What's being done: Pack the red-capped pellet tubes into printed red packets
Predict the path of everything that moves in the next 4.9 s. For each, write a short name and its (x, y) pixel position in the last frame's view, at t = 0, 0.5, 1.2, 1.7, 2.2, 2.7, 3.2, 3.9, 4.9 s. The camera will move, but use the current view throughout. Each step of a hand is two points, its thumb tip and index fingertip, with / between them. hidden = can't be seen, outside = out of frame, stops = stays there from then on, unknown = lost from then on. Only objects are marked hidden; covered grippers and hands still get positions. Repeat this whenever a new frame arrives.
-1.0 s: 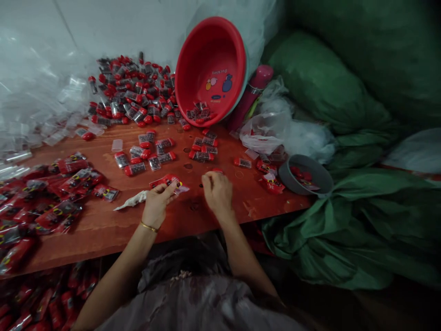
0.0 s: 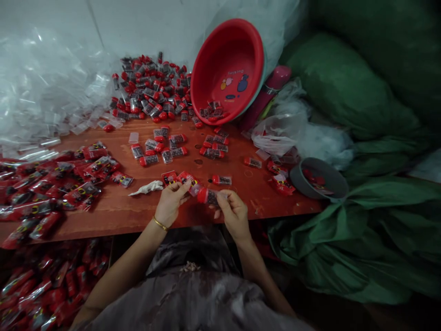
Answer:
printed red packet: (189, 183) (187, 178) (191, 172) (182, 175) (176, 173) (191, 202) (185, 199) (177, 195) (182, 196)
red-capped pellet tube: (208, 197) (206, 191) (205, 190) (200, 191) (192, 190) (210, 184) (210, 185) (212, 190) (193, 206)
left hand: (192, 181)/(188, 186) (200, 187)/(195, 187) (196, 181)/(196, 186) (196, 181)/(195, 189) (182, 172)/(184, 179) (192, 205)/(181, 211) (187, 196)/(186, 196) (174, 191)/(174, 196) (176, 190)/(176, 189)
right hand: (219, 195)/(217, 197) (211, 190)/(210, 192) (204, 194)/(198, 193) (199, 195)/(193, 195) (197, 195)/(193, 199) (208, 196)/(209, 184) (196, 196)/(190, 201) (217, 190)/(212, 186) (192, 211)/(192, 210)

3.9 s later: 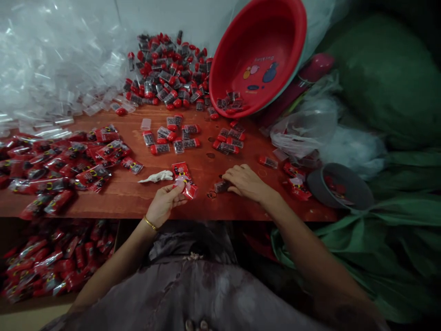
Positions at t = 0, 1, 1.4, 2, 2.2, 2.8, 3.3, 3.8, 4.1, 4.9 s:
printed red packet: (187, 187) (192, 188) (192, 187) (192, 184) (191, 185) (173, 185) (103, 154) (114, 163) stops
red-capped pellet tube: (222, 186) (203, 199) (201, 201) (201, 192) (197, 190) hidden hidden hidden hidden hidden
white cloth scrap: (157, 177) (157, 177) (157, 177) (157, 177) (157, 177) (157, 177) (157, 177) (165, 176) (164, 188) (158, 180)
left hand: (186, 183)/(184, 188) (188, 182)/(187, 180) (186, 181)/(187, 182) (197, 183)/(194, 184) (195, 180)/(193, 181) (179, 189)/(179, 194) (112, 156)/(92, 154) (165, 177)/(165, 177) (164, 183)/(168, 178) (188, 172)/(189, 166)
right hand: (227, 186)/(223, 181) (202, 205)/(202, 204) (202, 204)/(200, 203) (195, 200)/(197, 193) (196, 197)/(199, 183) (178, 198)/(180, 193) (202, 196)/(198, 195) (211, 193)/(208, 193) (213, 193)/(208, 192) (207, 184)/(204, 178)

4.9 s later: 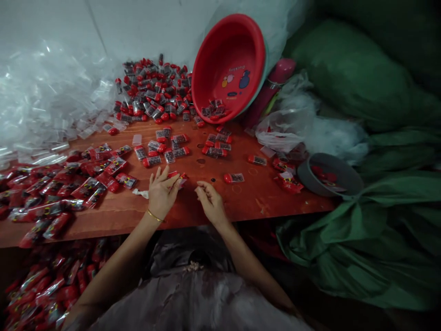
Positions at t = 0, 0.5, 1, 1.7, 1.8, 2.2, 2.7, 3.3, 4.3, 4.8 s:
printed red packet: (178, 177) (193, 178) (199, 170) (189, 181) (190, 183) (184, 186) (185, 186) (195, 191) (189, 184) (187, 185)
red-capped pellet tube: (234, 177) (234, 177) (234, 177) (232, 178) (233, 178) (223, 188) (219, 194) (211, 204) (206, 195) hidden
left hand: (179, 181)/(180, 174) (192, 186)/(193, 186) (179, 171)/(169, 154) (191, 177)/(189, 183) (191, 178)/(189, 185) (187, 183)/(181, 188) (187, 183)/(185, 189) (195, 187)/(193, 194) (201, 190)/(201, 190) (197, 189)/(197, 192)
right hand: (198, 189)/(195, 184) (200, 182)/(202, 196) (207, 172)/(207, 185) (228, 179)/(233, 171) (234, 183)/(236, 171) (236, 191)/(225, 177) (222, 200)/(219, 190) (207, 211)/(208, 199) (201, 195)/(201, 186) (198, 197)/(201, 193)

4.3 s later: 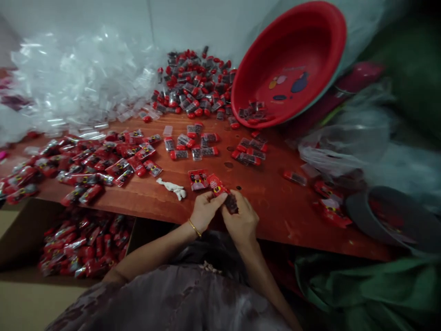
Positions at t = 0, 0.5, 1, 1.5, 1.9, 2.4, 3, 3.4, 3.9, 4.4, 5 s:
printed red packet: (217, 186) (216, 188) (175, 184) (139, 180) stops
printed red packet: (198, 179) (198, 179) (198, 179) (198, 179) (205, 179) (213, 179) (205, 186) (207, 185) (210, 191) (210, 187) (209, 181)
red-capped pellet tube: hidden hidden hidden (237, 184) (227, 191) (239, 188) (233, 191) (236, 206) (222, 211) (227, 206) (223, 207)
left hand: (228, 195)/(226, 195) (226, 194)/(223, 197) (133, 172)/(141, 170) (190, 177)/(189, 174) (207, 181)/(210, 177) (215, 188)/(213, 185) (206, 186)/(198, 191) (208, 184)/(201, 190) (214, 193)/(213, 190) (217, 200)/(215, 197) (218, 195)/(221, 200)
right hand: (225, 200)/(226, 191) (222, 202)/(225, 198) (259, 169)/(271, 163) (231, 189)/(240, 179) (223, 193)/(224, 186) (220, 185)/(216, 194) (234, 194)/(232, 180) (231, 211)/(231, 203) (222, 216)/(220, 215) (220, 207)/(218, 206) (214, 209)/(216, 206)

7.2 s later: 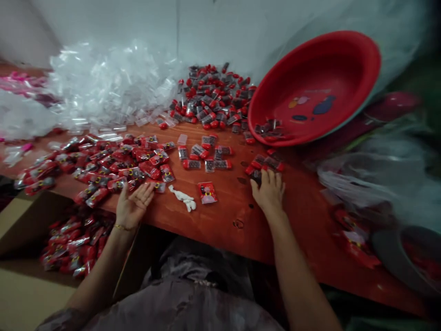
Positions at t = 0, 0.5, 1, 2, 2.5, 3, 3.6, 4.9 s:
printed red packet: (187, 196) (161, 188) stops
printed red packet: (207, 192) (207, 192) (210, 192) (221, 195) (223, 196) (223, 199) (228, 205) (226, 195)
red-capped pellet tube: (255, 174) (249, 211) (251, 213) (264, 211) (264, 208) (254, 205) (245, 235) (242, 219)
left hand: (128, 183)/(144, 182) (182, 204)/(184, 198) (210, 197)/(210, 189) (229, 202)/(225, 204) (229, 198)/(218, 201) (227, 200)/(216, 205) (238, 211)/(226, 215) (233, 207)/(230, 209)
right hand: (253, 179)/(261, 170) (248, 214)/(247, 204) (248, 213)/(249, 205) (231, 203)/(228, 215) (251, 201)/(252, 215) (252, 210)/(253, 207) (248, 237)/(246, 235) (244, 221)/(240, 219)

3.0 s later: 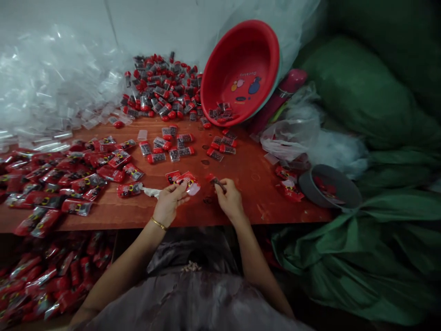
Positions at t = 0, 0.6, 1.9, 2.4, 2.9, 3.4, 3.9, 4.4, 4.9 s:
printed red packet: (189, 183) (194, 187) (191, 178) (190, 180) (193, 181) (185, 183) (156, 184) (112, 173) (112, 173)
red-capped pellet tube: (216, 181) (209, 207) (204, 194) (203, 195) (205, 196) (202, 198) hidden hidden hidden
red-capped pellet tube: (227, 149) (227, 149) (227, 149) (227, 149) (227, 149) (227, 149) (227, 149) (215, 151) (226, 165)
left hand: (189, 182)/(183, 189) (199, 188)/(192, 195) (196, 186)/(196, 189) (200, 187)/(197, 191) (204, 192)/(204, 197) (199, 187)/(199, 190) (166, 188)/(170, 193) (141, 189)/(137, 182) (168, 206)/(170, 197)
right hand: (216, 186)/(217, 184) (214, 208)/(213, 207) (208, 196)/(206, 195) (209, 197)/(206, 196) (210, 197)/(207, 196) (200, 203)/(200, 197) (194, 179)/(197, 173) (209, 142)/(217, 134) (191, 155)/(193, 146)

